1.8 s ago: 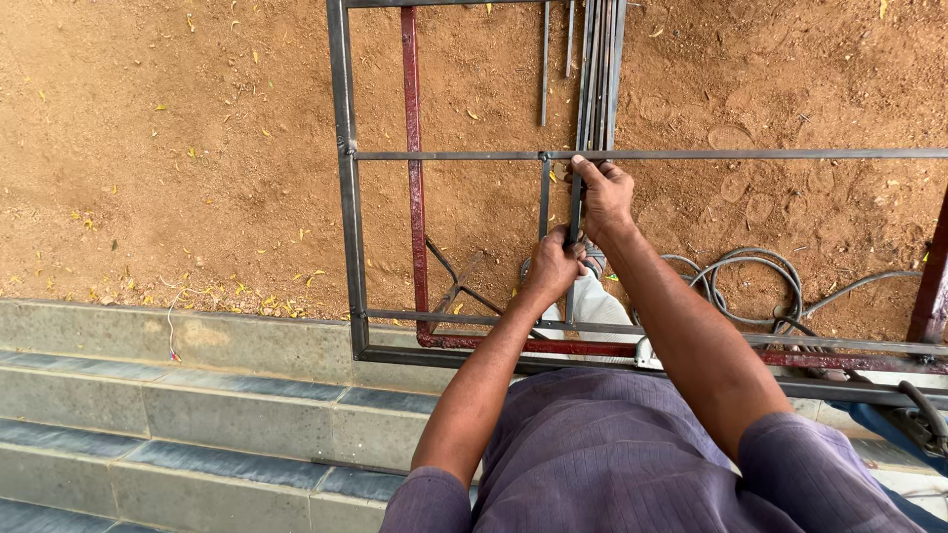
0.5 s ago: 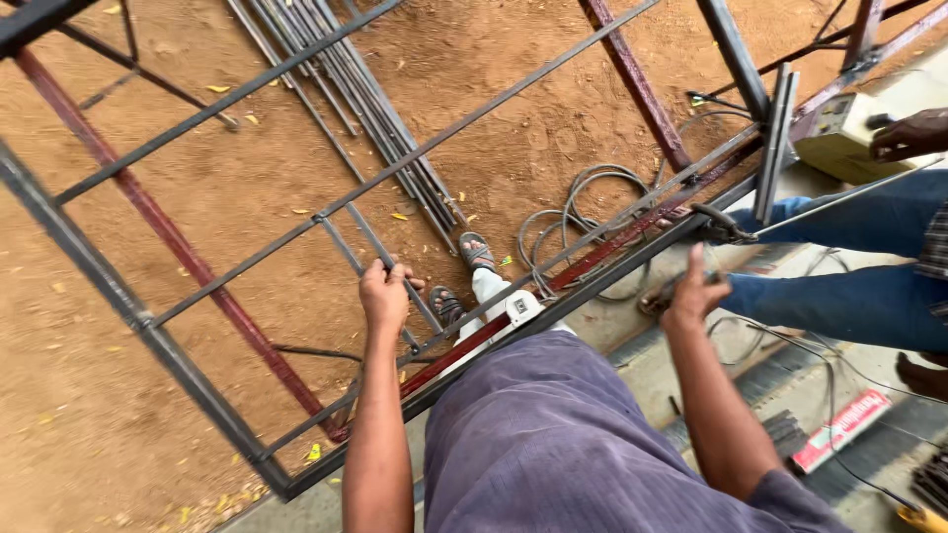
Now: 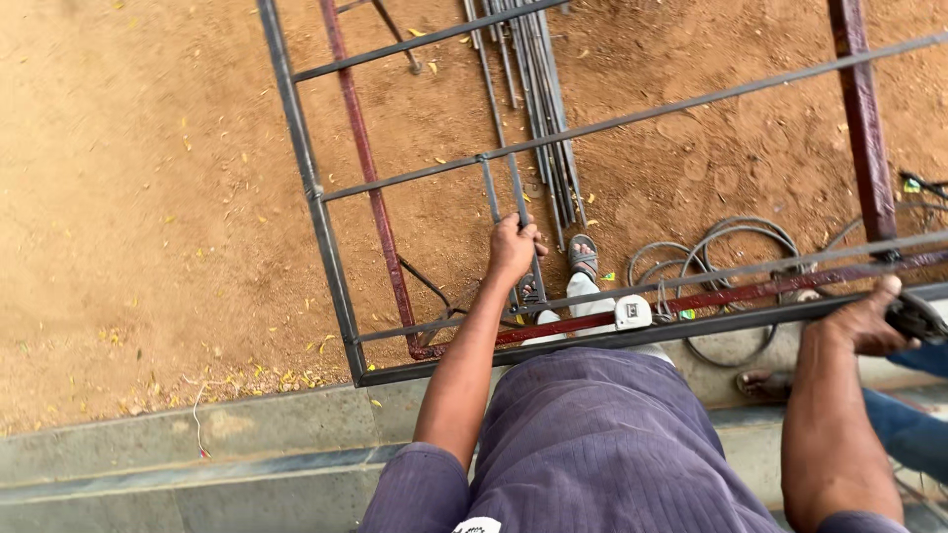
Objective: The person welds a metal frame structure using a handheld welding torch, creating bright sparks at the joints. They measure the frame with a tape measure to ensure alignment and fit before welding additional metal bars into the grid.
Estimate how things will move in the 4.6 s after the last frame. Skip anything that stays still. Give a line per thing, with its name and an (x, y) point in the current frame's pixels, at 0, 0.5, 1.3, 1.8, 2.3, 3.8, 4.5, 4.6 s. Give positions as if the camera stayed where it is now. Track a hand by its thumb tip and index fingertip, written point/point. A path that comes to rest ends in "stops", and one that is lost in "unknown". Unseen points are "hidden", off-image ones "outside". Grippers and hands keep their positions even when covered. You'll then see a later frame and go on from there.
black welding electrode holder: (915, 317) (862, 318) (573, 256) (573, 259) (571, 261) (585, 266) (681, 268) (727, 278)
right hand: (891, 268)/(933, 319) (849, 312)/(901, 294) (573, 289)/(616, 205) (569, 293)/(612, 209) (570, 294)/(610, 210) (575, 295)/(619, 212) (650, 288)/(718, 224) (685, 291)/(762, 244)

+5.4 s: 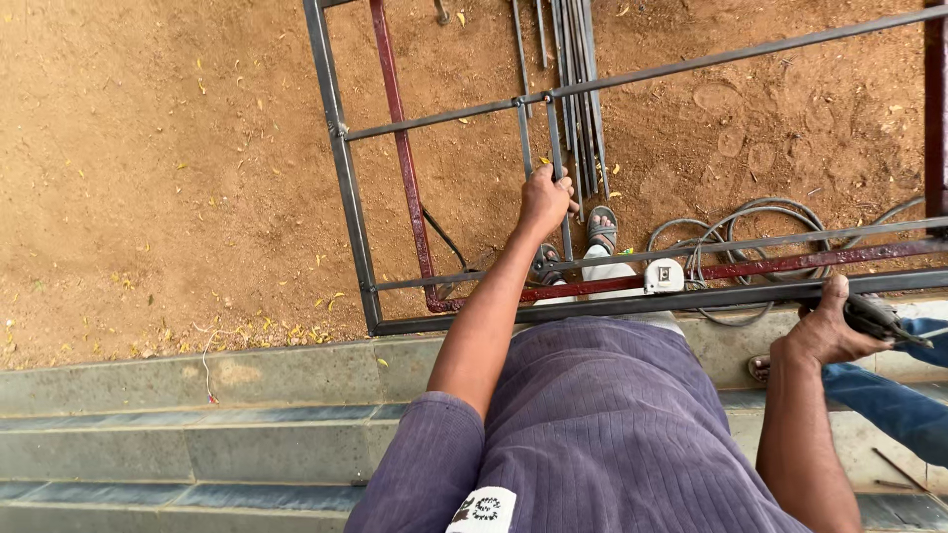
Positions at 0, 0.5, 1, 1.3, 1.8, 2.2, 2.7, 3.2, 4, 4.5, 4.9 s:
short flat steel bar: (558, 178) (552, 172) (568, 171) (567, 169) (555, 157) (555, 157) (555, 157) (555, 157) (559, 160) (556, 173) (558, 175)
black welding electrode holder: (865, 315) (855, 297) (862, 302) (865, 292) stops
white and green tape measure: (664, 277) (664, 277) (664, 277) (664, 277) (651, 272) (617, 271) (736, 220) (736, 208) (735, 204) (778, 150) (721, 97)
left hand: (564, 180)/(567, 176) (554, 171)/(557, 170) (576, 174)/(571, 174) (575, 186)/(563, 180) (571, 229)/(568, 233) (601, 261)/(595, 275) (530, 166)/(530, 169) (566, 175)/(554, 143) (572, 191)/(558, 191) (567, 206)/(557, 208) (568, 201)/(556, 208)
right hand: (839, 277)/(898, 334) (808, 261)/(870, 329) (813, 269)/(864, 319) (687, 284)/(729, 258) (640, 256)/(638, 251) (595, 288)/(614, 256) (718, 230)/(716, 218) (721, 221)/(722, 212) (717, 216)/(714, 209) (759, 165)/(759, 158) (704, 113)/(706, 109)

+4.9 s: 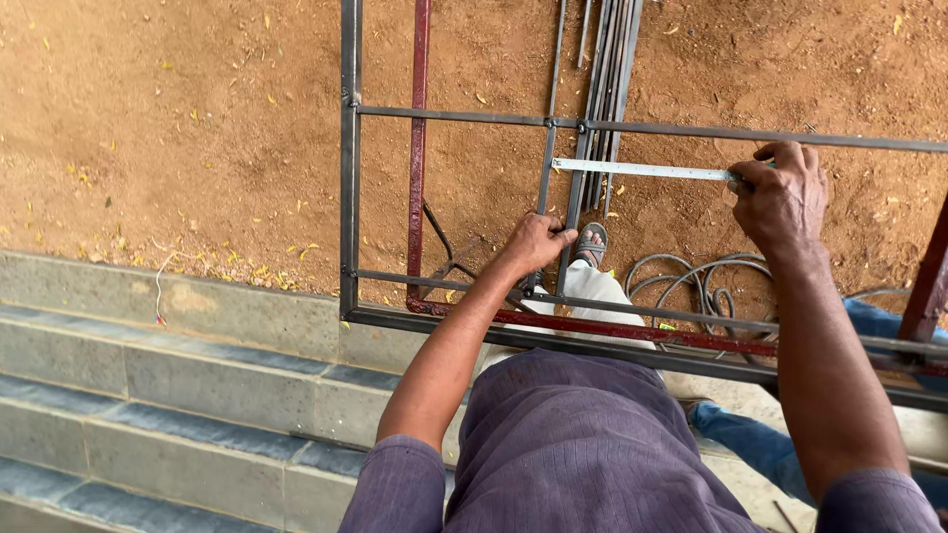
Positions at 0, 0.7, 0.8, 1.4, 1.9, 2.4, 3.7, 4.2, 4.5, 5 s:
short flat steel bar: (572, 210) (572, 207) (572, 207) (597, 204) (597, 207) (595, 205) (596, 211) (586, 211) (580, 210) (567, 211)
black welding electrode holder: (835, 407) (835, 407) (835, 407) (835, 407) (835, 407) (835, 407) (835, 407) (835, 407) (824, 416) (815, 532)
white and green tape measure: (752, 176) (762, 185) (769, 206) (746, 322) (744, 326) (743, 328) (681, 388) (692, 408) stops
left hand: (575, 234)/(561, 235) (575, 230)/(560, 227) (574, 234)/(560, 233) (594, 229)/(581, 229) (599, 237)/(580, 223) (592, 237)/(579, 223) (596, 237)/(579, 231) (587, 236)/(571, 232) (578, 237)/(563, 231) (568, 235)/(554, 234)
right hand: (730, 183)/(733, 179) (735, 190)/(740, 186) (743, 218)/(747, 212) (724, 317)/(722, 306) (719, 315)/(717, 308) (714, 316)/(715, 304) (652, 361)/(660, 343) (770, 383)/(773, 393) (769, 374)/(797, 380) (808, 500)/(813, 475)

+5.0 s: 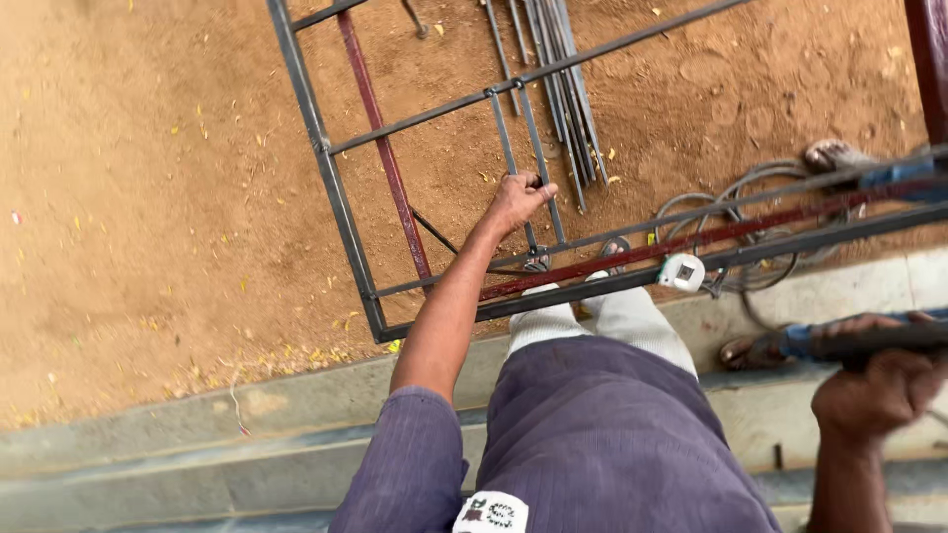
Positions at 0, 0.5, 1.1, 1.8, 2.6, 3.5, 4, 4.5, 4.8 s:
short flat steel bar: (541, 163) (556, 151) stops
black welding electrode holder: (881, 343) (670, 410) (648, 418) (651, 417) (651, 415) (656, 415) (656, 418) (663, 417) (709, 416)
left hand: (556, 190)/(544, 196) (571, 174)/(558, 184) (573, 175)/(564, 184) (578, 176)/(567, 183) (578, 176)/(564, 184) (579, 174)/(570, 175) (575, 177)/(560, 186) (575, 179)/(561, 186) (575, 178)/(566, 180)
right hand: (903, 350)/(899, 325) (623, 421)/(709, 380) (602, 420)/(682, 377) (601, 421)/(677, 377) (600, 419)/(679, 377) (603, 417)/(683, 380) (603, 417)/(682, 377) (611, 414)/(691, 377) (652, 410)/(716, 394)

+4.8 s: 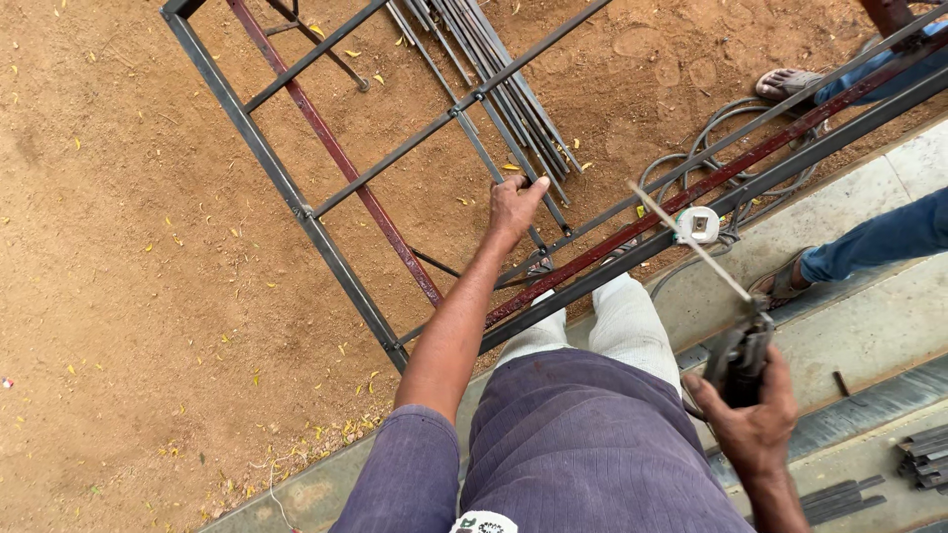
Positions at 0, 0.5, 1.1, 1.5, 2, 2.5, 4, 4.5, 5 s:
short flat steel bar: (524, 163) (504, 159) stops
black welding electrode holder: (741, 360) outside outside outside outside outside outside stops
white and green tape measure: (698, 227) (698, 227) (698, 227) (698, 227) (698, 227) (698, 227) (698, 227) (698, 227) (687, 197)
left hand: (545, 184)/(538, 189) (527, 186)/(491, 174) (482, 206)/(450, 196) (469, 210)/(436, 203) (474, 209)/(443, 203) (480, 205)/(446, 203) (470, 211)/(442, 213) (515, 191)/(497, 193) (513, 191)/(494, 192)
right hand: (692, 381)/(749, 346) (871, 309)/outside (797, 188)/(842, 177) (901, 137)/(940, 139) (895, 132)/(930, 144) (907, 102)/(934, 118) (866, 97)/(887, 100) (847, 118)/(867, 105) (666, 229)/(665, 196)

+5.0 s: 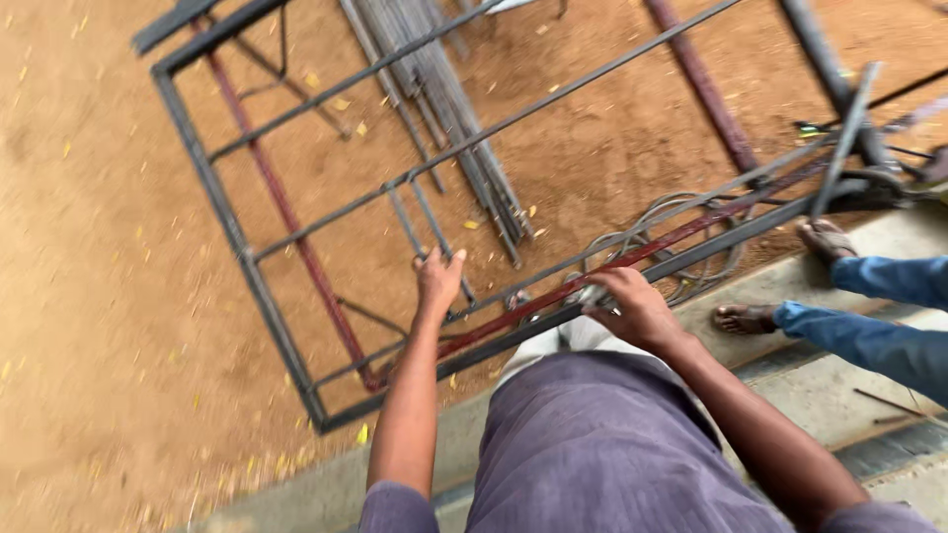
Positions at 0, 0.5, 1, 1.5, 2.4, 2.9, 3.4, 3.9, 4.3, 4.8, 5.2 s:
white and green tape measure: (595, 298) (885, 263) outside (712, 263) (682, 224) (668, 207) (604, 184) (583, 186) (584, 183) (584, 182) (577, 175)
short flat steel bar: hidden outside outside (709, 230) (590, 221) (579, 214) (579, 216) (576, 218) (580, 216) (579, 213) (576, 205)
left hand: (462, 253)/(446, 251) (422, 259)/(409, 255) (439, 259)/(404, 248) (612, 271)/(599, 237) (632, 263)/(602, 241) (611, 256)/(586, 235) (608, 254)/(593, 242) (605, 259)/(598, 247) (598, 259)/(599, 243) (602, 256)/(602, 238) (601, 249)/(598, 230)
right hand: (592, 310)/(593, 279) outside/(923, 230) outside (699, 244)/(692, 252) (611, 199)/(618, 215) (638, 191)/(634, 201) (579, 168)/(577, 177) (555, 171)/(552, 176) (552, 174)/(558, 176) (552, 172)/(551, 174) (553, 164)/(548, 163)

